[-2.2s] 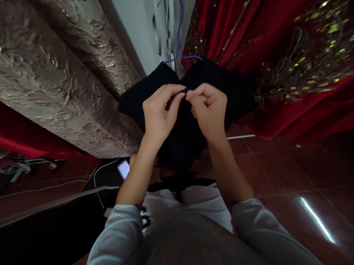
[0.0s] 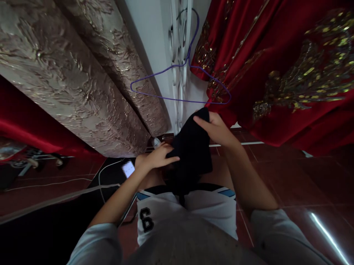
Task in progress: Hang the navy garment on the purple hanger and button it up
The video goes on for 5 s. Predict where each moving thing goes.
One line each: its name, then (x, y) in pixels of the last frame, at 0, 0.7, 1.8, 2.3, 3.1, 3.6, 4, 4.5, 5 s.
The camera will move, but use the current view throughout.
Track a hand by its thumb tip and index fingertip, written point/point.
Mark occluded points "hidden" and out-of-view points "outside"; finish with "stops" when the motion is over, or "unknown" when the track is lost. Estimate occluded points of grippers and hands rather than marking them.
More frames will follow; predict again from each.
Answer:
navy garment: (191, 147) (178, 137) (196, 127) (201, 123) (198, 115) (176, 165) (160, 163) (179, 117) (188, 128)
purple hanger: (184, 68) (184, 68) (188, 64) (184, 65) (195, 52) (135, 112) (150, 139) (154, 55) (179, 66)
left hand: (180, 159)/(172, 157) (143, 128)/(142, 131) (144, 88)/(148, 85) (157, 90)/(158, 78) (146, 96)/(143, 80) (137, 101)/(158, 102) (149, 143)/(150, 152) (143, 135)/(136, 118) (180, 140)/(174, 121)
right hand: (194, 117)/(196, 124) (203, 105)/(211, 115) (249, 100)/(253, 98) unknown

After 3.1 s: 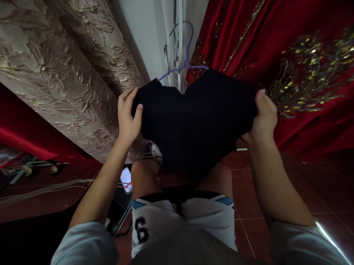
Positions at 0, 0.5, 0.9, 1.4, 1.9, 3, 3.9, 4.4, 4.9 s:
navy garment: (191, 124) (168, 173) (154, 170) (173, 126) (182, 136) (176, 122) (173, 119) (180, 118) (187, 122)
purple hanger: (186, 68) (131, 121) (145, 147) (150, 70) (171, 81) (168, 85) stops
left hand: (142, 105)/(139, 91) (132, 112)/(153, 112) (143, 151)/(145, 159) (138, 143)/(131, 128) (175, 147)/(169, 128) (176, 164)/(176, 165) (187, 148)/(190, 146) (173, 108)/(174, 108) (145, 130)/(146, 128)
right hand: (259, 91)/(251, 102) (179, 199)/(159, 177) (189, 142)/(186, 130) (227, 74)/(218, 79) (245, 106)/(243, 109) (177, 160)/(176, 167) (188, 108)/(184, 120) (183, 120)/(182, 129) (173, 144)/(173, 150)

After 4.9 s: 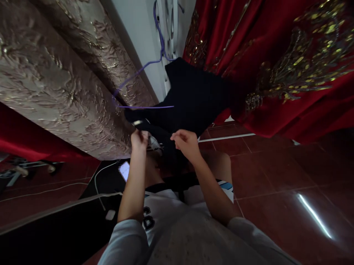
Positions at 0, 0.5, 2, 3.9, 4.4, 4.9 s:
navy garment: (185, 110) (176, 157) (173, 132) (186, 112) (175, 125) (164, 184)
purple hanger: (163, 65) (163, 65) (163, 65) (166, 57) (115, 81) (149, 126)
left hand: (141, 123)/(142, 120) (176, 128)/(177, 129) (125, 110)/(122, 116) (135, 82)/(133, 89) (128, 81)/(127, 94) (171, 116)/(177, 121)
right hand: (173, 135)/(172, 141) (171, 147)/(169, 141) (198, 105)/(200, 109) (249, 76)/(227, 81) (224, 121)/(185, 108) (182, 129)/(177, 117)

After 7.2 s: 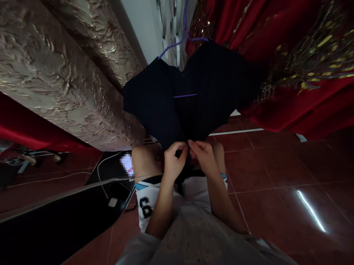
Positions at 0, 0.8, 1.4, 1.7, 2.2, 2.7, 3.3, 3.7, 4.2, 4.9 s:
navy garment: (185, 99) (182, 96) (179, 97) (182, 97) (186, 96) (191, 105) (185, 149) (185, 142) (178, 130) (184, 124)
left hand: (188, 148)/(189, 149) (188, 143)/(190, 145) (185, 140)/(187, 142) (186, 120)/(189, 117) (169, 64)/(170, 66) (146, 108)/(145, 111) (196, 122)/(196, 123) (178, 150)/(177, 152) (141, 130)/(140, 134) (146, 73)/(150, 72)
right hand: (188, 141)/(193, 155) (192, 143)/(191, 150) (208, 68)/(204, 86) (199, 75)/(194, 92) (188, 99)/(187, 109) unknown

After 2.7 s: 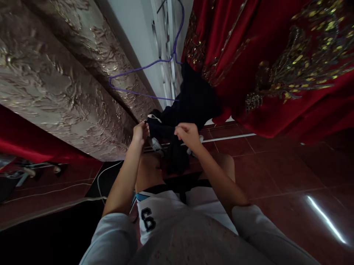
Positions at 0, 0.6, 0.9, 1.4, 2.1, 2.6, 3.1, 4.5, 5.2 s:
navy garment: (188, 114) (183, 158) (182, 150) (176, 138) (180, 134) (192, 125) (184, 119) (171, 122) (174, 123)
purple hanger: (171, 63) (171, 63) (171, 63) (171, 63) (175, 62) (165, 58) (175, 62) (143, 56) (160, 65)
left hand: (145, 119)/(145, 121) (191, 132)/(192, 133) (177, 158)/(176, 160) (140, 140)/(139, 144) (144, 89)/(147, 88) (143, 74)/(145, 79) (138, 85)/(138, 86) (120, 117)/(118, 103) (167, 143)/(169, 140)

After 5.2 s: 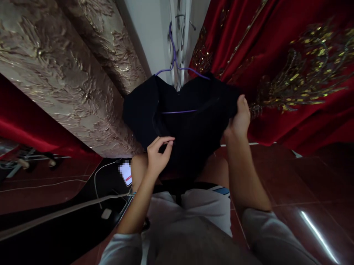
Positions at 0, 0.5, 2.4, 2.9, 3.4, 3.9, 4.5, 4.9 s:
navy garment: (180, 124) (181, 111) (189, 111) (197, 126) (177, 155) (176, 136) (176, 134) (190, 125)
purple hanger: (176, 70) (174, 71) (174, 71) (174, 71) (174, 71) (174, 71) (187, 70) (185, 68)
left hand: (172, 142)/(174, 139) (173, 151)/(167, 148) (138, 116)/(142, 122) (158, 130)/(158, 131) (171, 143)/(171, 139) (144, 140)/(142, 143) (151, 91)/(148, 85) (155, 90)/(152, 94)
right hand: (245, 96)/(240, 94) (176, 144)/(178, 155) (176, 134)/(173, 140) (186, 141)/(183, 146) (173, 130)/(172, 132) (190, 104)/(199, 113) (193, 113)/(193, 111) (231, 100)/(241, 78)

